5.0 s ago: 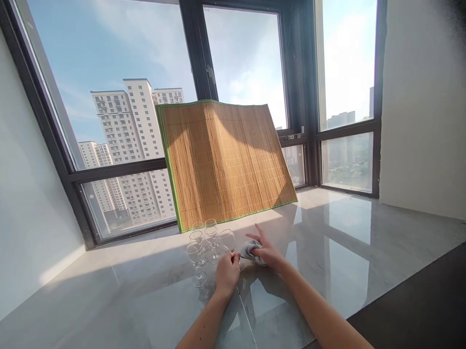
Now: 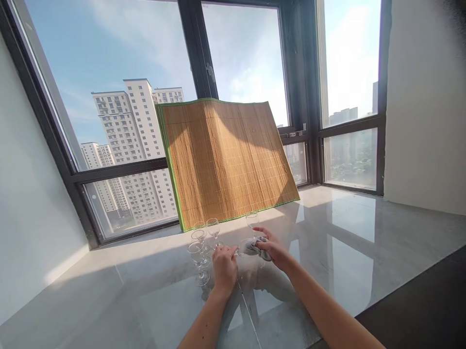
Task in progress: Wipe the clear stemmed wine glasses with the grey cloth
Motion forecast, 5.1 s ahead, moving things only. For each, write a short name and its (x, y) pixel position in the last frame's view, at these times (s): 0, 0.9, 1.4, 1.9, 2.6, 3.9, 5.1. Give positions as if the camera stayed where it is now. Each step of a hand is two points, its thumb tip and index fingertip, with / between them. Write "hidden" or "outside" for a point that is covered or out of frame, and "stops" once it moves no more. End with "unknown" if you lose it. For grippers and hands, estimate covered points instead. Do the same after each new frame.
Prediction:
grey cloth: (256, 247) (264, 235) (257, 246) (259, 239) (250, 250) (242, 259) (249, 250)
clear stemmed wine glass: (246, 248) (245, 240) (235, 239) (240, 242) (241, 244) (255, 228) (255, 228)
clear stemmed wine glass: (197, 259) (197, 259) (197, 259) (197, 259) (197, 259) (210, 250) (231, 243)
left hand: (233, 254)/(240, 248) (239, 251)/(243, 244) (240, 250)/(243, 246) (243, 257)/(245, 257) (245, 263)/(250, 264) (217, 255)/(205, 248) (234, 253)/(233, 246)
right hand: (255, 244)/(253, 229) (260, 233)/(264, 226) (253, 240)/(253, 228) (259, 233)/(259, 224) (249, 247)/(248, 231) (249, 262)/(238, 248) (254, 251)/(247, 236)

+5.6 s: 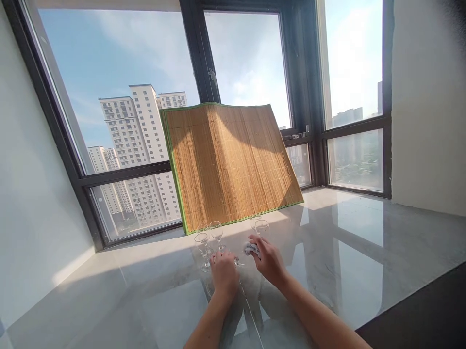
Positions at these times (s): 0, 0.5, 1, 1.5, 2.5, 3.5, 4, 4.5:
grey cloth: (252, 250) (253, 248) (251, 255) (257, 243) (269, 232) (293, 232) stops
clear stemmed wine glass: (244, 255) (237, 256) (245, 257) (243, 249) (239, 247) (273, 253) (271, 248) (272, 244)
left hand: (231, 262)/(237, 262) (222, 260)/(229, 254) (233, 265)/(238, 261) (237, 262)/(241, 261) (250, 254)/(248, 265) (278, 294)/(281, 274) (279, 289)/(279, 266) (276, 278)/(275, 261)
right hand: (255, 251)/(248, 239) (253, 249)/(253, 236) (251, 255)/(251, 237) (256, 240)/(260, 229) (272, 229)/(276, 218) (293, 229)/(305, 228) stops

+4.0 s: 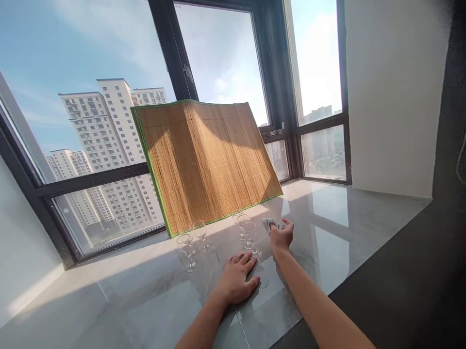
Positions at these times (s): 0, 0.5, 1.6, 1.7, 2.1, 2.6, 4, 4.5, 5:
grey cloth: (272, 225) (272, 226) (273, 228) (272, 229) (275, 229) (242, 265) (235, 253) (233, 258) (244, 250)
clear stemmed wine glass: (186, 251) (186, 251) (189, 246) (188, 245) (206, 245) (226, 251) (221, 252) (198, 256) (202, 247)
left hand: (260, 279)/(260, 257) (257, 269)/(257, 253) (193, 260)/(188, 254) (193, 259)/(192, 255) (202, 256)/(206, 257) (215, 262)/(220, 261) (214, 260)/(216, 260) (212, 252)/(213, 257) (217, 254)/(219, 260)
right hand: (272, 222)/(283, 220) (271, 223)/(282, 220) (272, 226)/(283, 222) (271, 226)/(282, 222) (275, 226)/(286, 223) (247, 271)/(242, 260) (234, 249)/(241, 239) (235, 259)/(235, 246) (243, 250)/(250, 239)

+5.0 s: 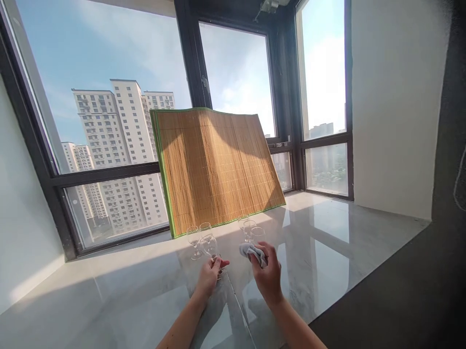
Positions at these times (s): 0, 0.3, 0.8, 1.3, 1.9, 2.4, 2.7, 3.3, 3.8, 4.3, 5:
grey cloth: (253, 253) (284, 242) (282, 246) (279, 246) (281, 247) (278, 247) (278, 247) (278, 249) (253, 268) (253, 262) (257, 263)
clear stemmed wine glass: (210, 247) (225, 251) (223, 255) (230, 244) (237, 233) stops
clear stemmed wine glass: (206, 232) (206, 232) (206, 232) (206, 232) (206, 232) (205, 234) (207, 234) (218, 240) (234, 246) (240, 269) (243, 263)
left hand: (224, 255)/(225, 263) (229, 264)/(230, 262) (222, 269)/(219, 275) (234, 279)/(237, 267) (228, 257)/(232, 252) (209, 249)/(204, 243) (214, 247)/(209, 241) (220, 253)/(222, 256) (226, 259)/(229, 256) (222, 264)/(232, 263) (228, 264)/(233, 266)
right hand: (252, 253)/(258, 243) (282, 241)/(294, 234) (283, 243)/(289, 237) (280, 244)/(284, 237) (282, 246)/(285, 238) (281, 246)/(284, 239) (281, 246)/(284, 239) (281, 247)/(285, 240) (256, 268)/(250, 264) (257, 264)/(251, 258) (259, 264)/(257, 251)

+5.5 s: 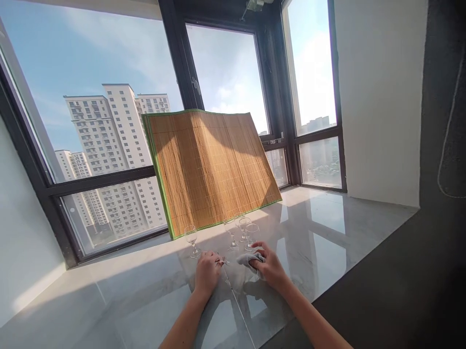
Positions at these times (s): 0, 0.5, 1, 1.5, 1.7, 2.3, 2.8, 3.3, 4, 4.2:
grey cloth: (251, 260) (248, 267) (261, 249) (265, 247) (265, 246) (264, 248) (262, 250) (262, 250) (254, 258) (259, 253)
clear stemmed wine glass: (234, 259) (213, 253) (228, 257) (236, 244) (237, 243) (236, 239) stops
clear stemmed wine glass: (192, 238) (192, 238) (192, 238) (192, 238) (192, 238) (192, 238) (192, 243) (213, 243) (242, 258) (240, 257)
left hand: (222, 260)/(223, 264) (235, 255)/(240, 262) (239, 264)/(240, 273) (239, 269)/(240, 259) (241, 273)/(243, 261) unknown
right hand: (251, 260)/(252, 248) (249, 268)/(246, 251) (261, 246)/(265, 239) (267, 243)/(271, 237) (267, 244)/(272, 238) (265, 245)/(269, 239) (263, 247)/(267, 240) (262, 248)/(265, 241) (253, 253)/(257, 244) (257, 248)/(262, 242)

